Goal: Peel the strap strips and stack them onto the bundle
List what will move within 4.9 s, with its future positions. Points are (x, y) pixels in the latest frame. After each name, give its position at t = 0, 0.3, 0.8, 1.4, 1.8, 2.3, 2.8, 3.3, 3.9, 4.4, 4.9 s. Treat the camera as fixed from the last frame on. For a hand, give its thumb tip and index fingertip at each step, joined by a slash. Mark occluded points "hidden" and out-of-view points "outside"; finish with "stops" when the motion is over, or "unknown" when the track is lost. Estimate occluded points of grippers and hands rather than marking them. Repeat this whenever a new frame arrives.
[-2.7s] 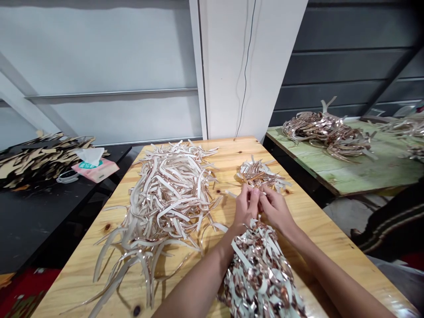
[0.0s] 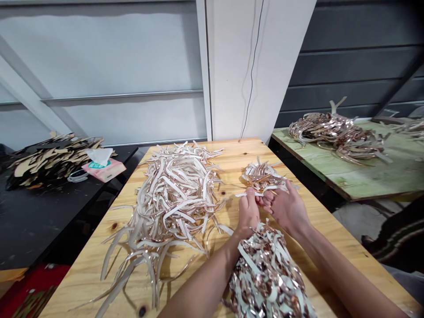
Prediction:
left hand: (253, 185)/(261, 201) (254, 188)/(260, 200) (261, 189)/(264, 199) (261, 190)/(264, 200) (259, 190)/(265, 200) (260, 190)/(265, 200) (260, 191)/(265, 200) (260, 191)/(266, 199) (261, 191)/(265, 200) (259, 191)/(263, 201) (256, 187)/(261, 201)
right hand: (280, 178)/(274, 192) (259, 190)/(265, 200) (260, 192)/(265, 206) (262, 190)/(267, 205) (261, 191)/(266, 205) (261, 192)/(266, 205) (261, 193)/(266, 206) (261, 193)/(265, 205) (260, 194)/(263, 204) (262, 192)/(267, 206) (267, 186)/(273, 202)

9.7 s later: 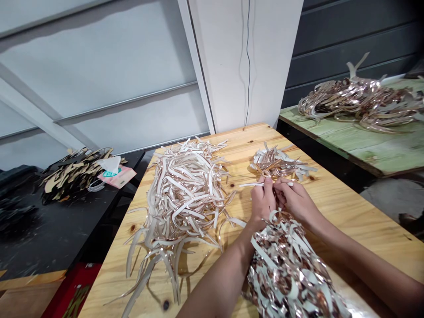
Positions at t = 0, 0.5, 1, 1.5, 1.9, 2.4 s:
left hand: (268, 178)/(272, 189) (263, 173)/(267, 187) (265, 176)/(268, 189) (272, 176)/(274, 189) (261, 173)/(269, 186) (257, 174)/(261, 186)
right hand: (273, 184)/(281, 196) (280, 179)/(290, 190) (269, 183)/(277, 196) (277, 180)/(286, 194) (286, 176)/(300, 187) (271, 178)/(279, 190)

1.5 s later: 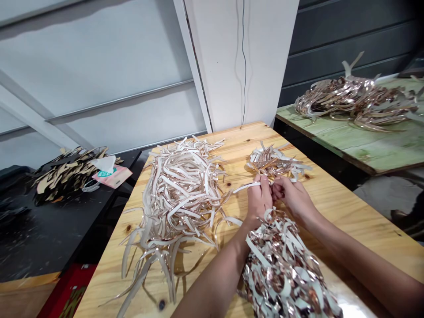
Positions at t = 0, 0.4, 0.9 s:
left hand: (267, 175)/(269, 188) (256, 172)/(265, 185) (252, 173)/(257, 185)
right hand: (273, 179)/(281, 193) (281, 175)/(294, 185) (266, 177)/(274, 189)

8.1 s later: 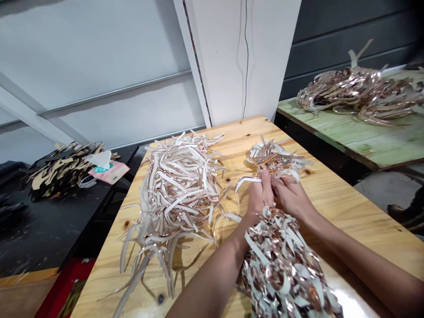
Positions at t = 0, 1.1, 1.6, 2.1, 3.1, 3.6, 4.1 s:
white and rose-gold strap strip: (270, 178) (281, 177) (289, 175) (280, 168) (221, 212) stops
left hand: (264, 171)/(272, 184) (270, 171)/(275, 180) (287, 181)/(295, 189) (281, 175)/(282, 178) (187, 131)/(189, 153) (243, 158)/(247, 174) (258, 170)/(253, 166)
right hand: (264, 180)/(278, 191) (282, 165)/(289, 171) (283, 164)/(297, 165) (284, 165)/(284, 168) (287, 180)/(240, 180) (269, 169)/(270, 164) (262, 150)/(264, 160)

